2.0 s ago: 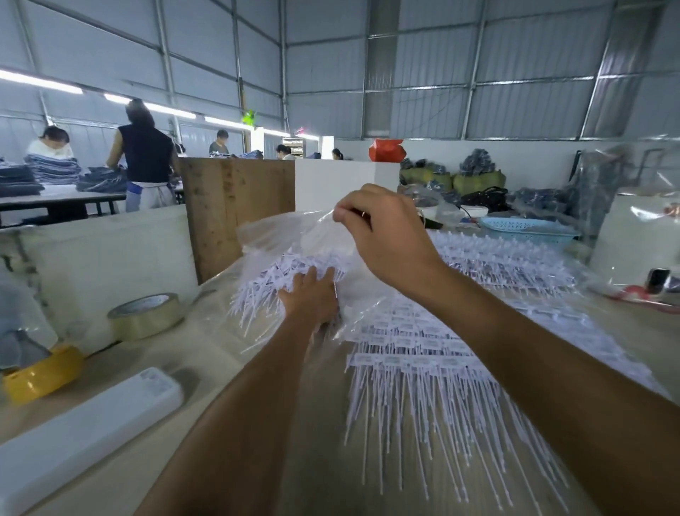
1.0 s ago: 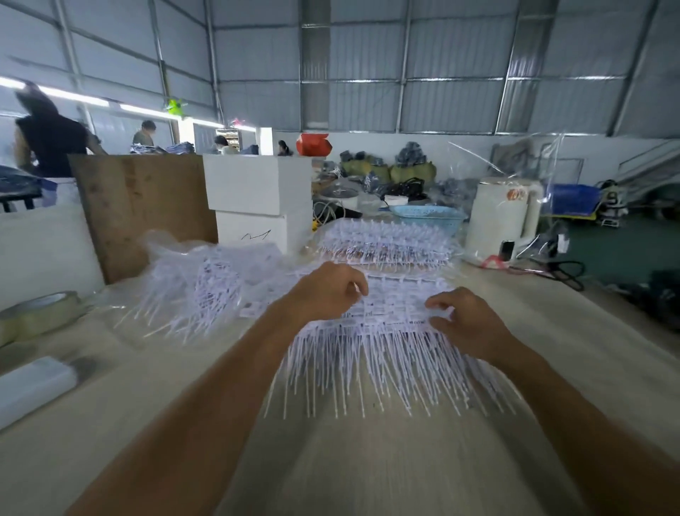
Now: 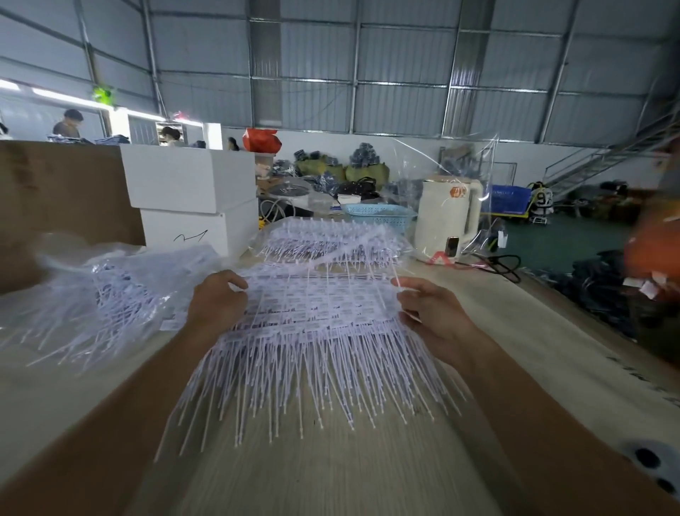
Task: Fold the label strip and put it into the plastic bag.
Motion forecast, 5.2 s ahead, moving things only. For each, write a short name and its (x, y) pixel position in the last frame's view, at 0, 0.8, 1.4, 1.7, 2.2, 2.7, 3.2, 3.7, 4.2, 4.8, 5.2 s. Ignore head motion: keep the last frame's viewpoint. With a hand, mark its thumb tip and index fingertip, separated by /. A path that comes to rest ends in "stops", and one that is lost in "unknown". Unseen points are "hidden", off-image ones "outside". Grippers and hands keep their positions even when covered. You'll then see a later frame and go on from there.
white strip of label ties: (329, 253) (315, 193) (323, 234) (331, 201) (301, 233) (324, 229) (331, 227) (339, 226) (346, 230) (349, 230) (349, 223)
left hand: (238, 295)/(249, 290) (261, 257)/(225, 238) (228, 228)/(202, 193) (195, 211)/(184, 170) (268, 155)/(270, 130) (353, 182)/(337, 219) (349, 192)/(338, 238) (359, 197)/(333, 238) (363, 206)/(350, 219) (348, 217)/(351, 239) (350, 188)/(334, 225)
right hand: (395, 300)/(388, 285) (416, 257)/(410, 241) (437, 236)/(423, 234) (450, 226)/(440, 230) (403, 213)/(380, 218) (375, 208)/(363, 211) (367, 225)/(366, 207) (370, 222)/(370, 221) (384, 215)/(360, 213) (391, 219)/(388, 211) (380, 234)/(379, 237)

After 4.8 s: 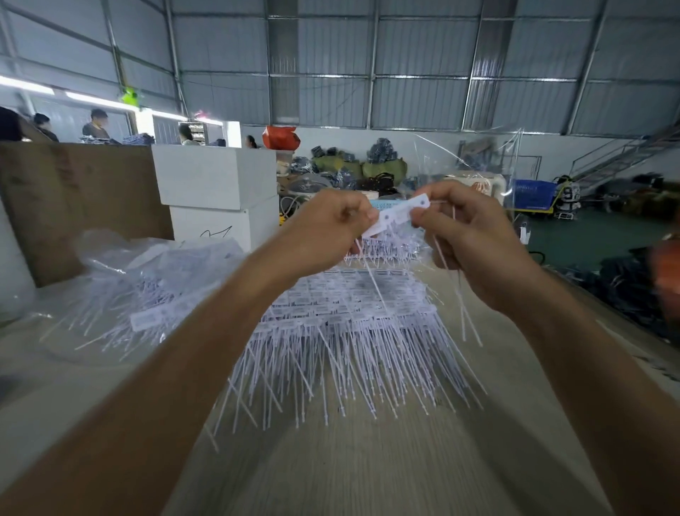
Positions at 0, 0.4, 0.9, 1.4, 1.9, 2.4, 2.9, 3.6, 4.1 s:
white strip of label ties: (374, 226) (374, 218) (365, 209) (392, 209) (376, 206) (378, 212) (394, 216) (385, 204) (370, 225)
left hand: (373, 213)/(375, 234) (375, 184)/(359, 220) (365, 191)/(358, 221) (398, 184)/(383, 217) (361, 204)/(390, 209) (362, 209)/(391, 208) (381, 217)/(397, 208) (372, 192)/(375, 210) (361, 217)/(369, 235)
right hand: (415, 215)/(412, 207) (404, 229)/(402, 232) (395, 214)/(397, 204) (437, 201)/(435, 207) (432, 192)/(410, 185) (421, 224)/(423, 172) (424, 179)/(413, 207) (394, 200)/(379, 228) (405, 205)/(390, 221)

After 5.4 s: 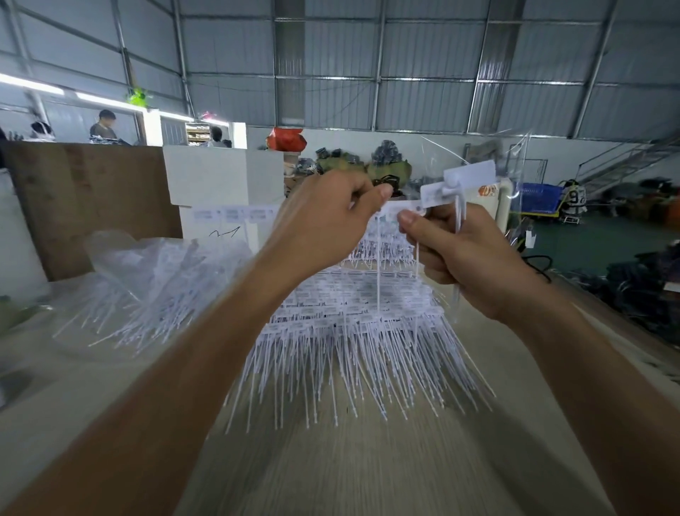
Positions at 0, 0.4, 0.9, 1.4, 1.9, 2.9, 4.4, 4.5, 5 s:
white strip of label ties: (393, 211) (393, 220) (396, 225) (401, 227) (397, 209) (397, 220) (396, 220) (396, 219) (412, 214)
left hand: (389, 182)/(374, 212) (386, 191)/(357, 231) (378, 205)/(344, 235) (389, 213)/(372, 255) (384, 181)/(356, 222) (383, 219)/(403, 222) (379, 191)/(378, 225) (374, 183)/(375, 218) (391, 226)/(384, 218)
right hand: (400, 216)/(408, 235) (399, 230)/(400, 244) (389, 238)/(390, 251) (402, 238)/(389, 236) (398, 208)/(392, 226) (464, 215)/(442, 251) (417, 227)/(399, 234) (399, 233)/(393, 243) (416, 225)/(409, 255)

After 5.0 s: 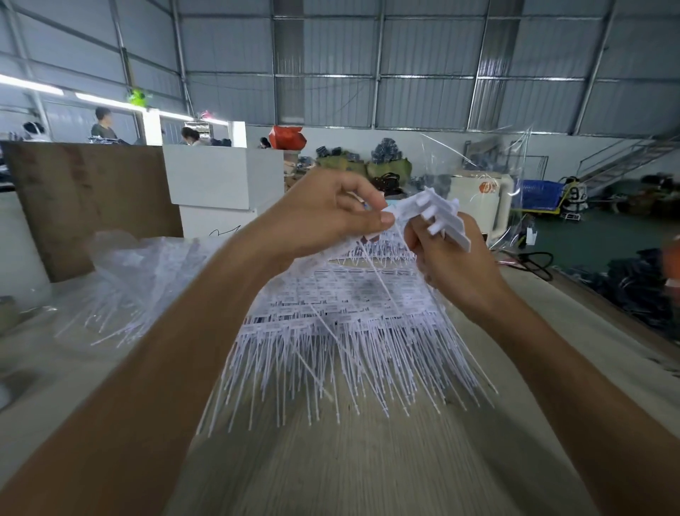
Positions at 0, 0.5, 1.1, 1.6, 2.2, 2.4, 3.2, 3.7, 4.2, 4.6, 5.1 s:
white strip of label ties: (412, 211) (417, 252) (412, 216) (430, 205) (417, 212) (413, 215) (413, 216) (430, 210) (430, 210) (431, 198) (422, 210)
left hand: (391, 223)/(385, 215) (409, 244)/(394, 262) (380, 219)/(379, 230) (380, 197)/(369, 219) (374, 186)/(354, 225) (387, 192)/(376, 228) (390, 211)/(395, 238) (373, 224)/(375, 234) (380, 223)/(382, 234) (373, 206)/(387, 215) (390, 211)/(398, 217)
right hand: (417, 222)/(410, 252) (439, 237)/(435, 253) (398, 224)/(388, 252) (401, 218)/(397, 243) (405, 221)/(399, 219) (395, 221)/(395, 232) (478, 241)/(476, 261) (405, 221)/(409, 247) (396, 235)/(391, 255) (395, 225)/(411, 236) (383, 229)/(378, 211)

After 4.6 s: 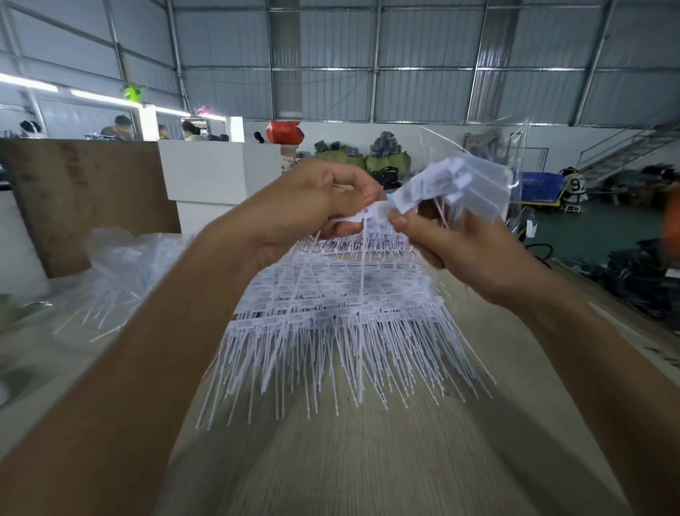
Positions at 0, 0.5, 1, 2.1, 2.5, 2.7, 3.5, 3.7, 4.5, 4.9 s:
white strip of label ties: (427, 188) (418, 200) (420, 198) (435, 203) (443, 193) (424, 221) (429, 210) (424, 206) (412, 222) (502, 183)
left hand: (369, 197)/(383, 206) (386, 202)/(393, 207) (381, 215)/(375, 233) (372, 214)/(373, 218) (370, 205)/(378, 214) (362, 214)/(375, 217) (379, 194)/(376, 203) (378, 202)/(375, 211) (382, 214)/(383, 220) (388, 247)/(396, 230)
right hand: (391, 216)/(406, 226) (379, 220)/(374, 202) (419, 214)/(424, 247) (404, 215)/(385, 244) (393, 214)/(385, 233) unknown

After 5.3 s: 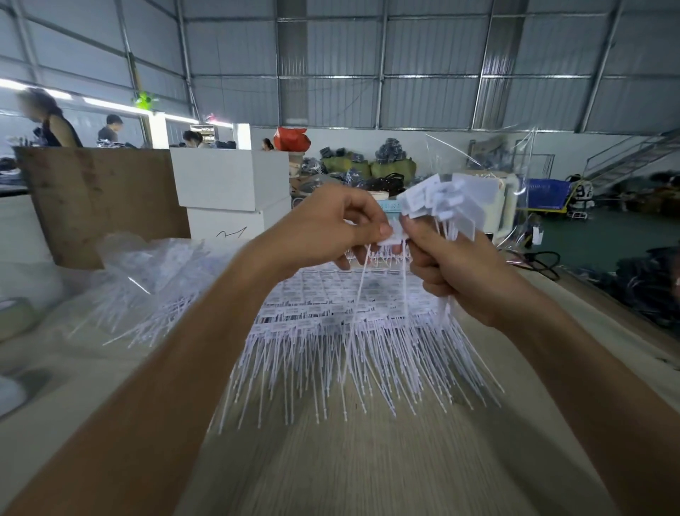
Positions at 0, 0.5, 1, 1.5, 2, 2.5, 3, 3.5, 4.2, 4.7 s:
white strip of label ties: (440, 204) (394, 241) (401, 232) (426, 216) (429, 215) (443, 208) (445, 206) (426, 208) (449, 196) (400, 188)
left hand: (386, 234)/(384, 234) (367, 240)/(382, 224) (372, 228)/(375, 238) (384, 223)/(387, 217) (389, 238)/(389, 226) (404, 247)/(404, 234) (384, 233)/(397, 220) (381, 215)/(386, 199) (434, 270)/(421, 212) (425, 205)/(428, 210)
right hand: (398, 221)/(417, 244) (393, 259)/(401, 266) (396, 244)/(398, 258) (395, 236)/(395, 249) (412, 226)/(425, 262) (419, 240)/(429, 246) (420, 225)/(420, 246) (402, 221)/(395, 244) (413, 208)/(403, 225) (386, 224)/(367, 227)

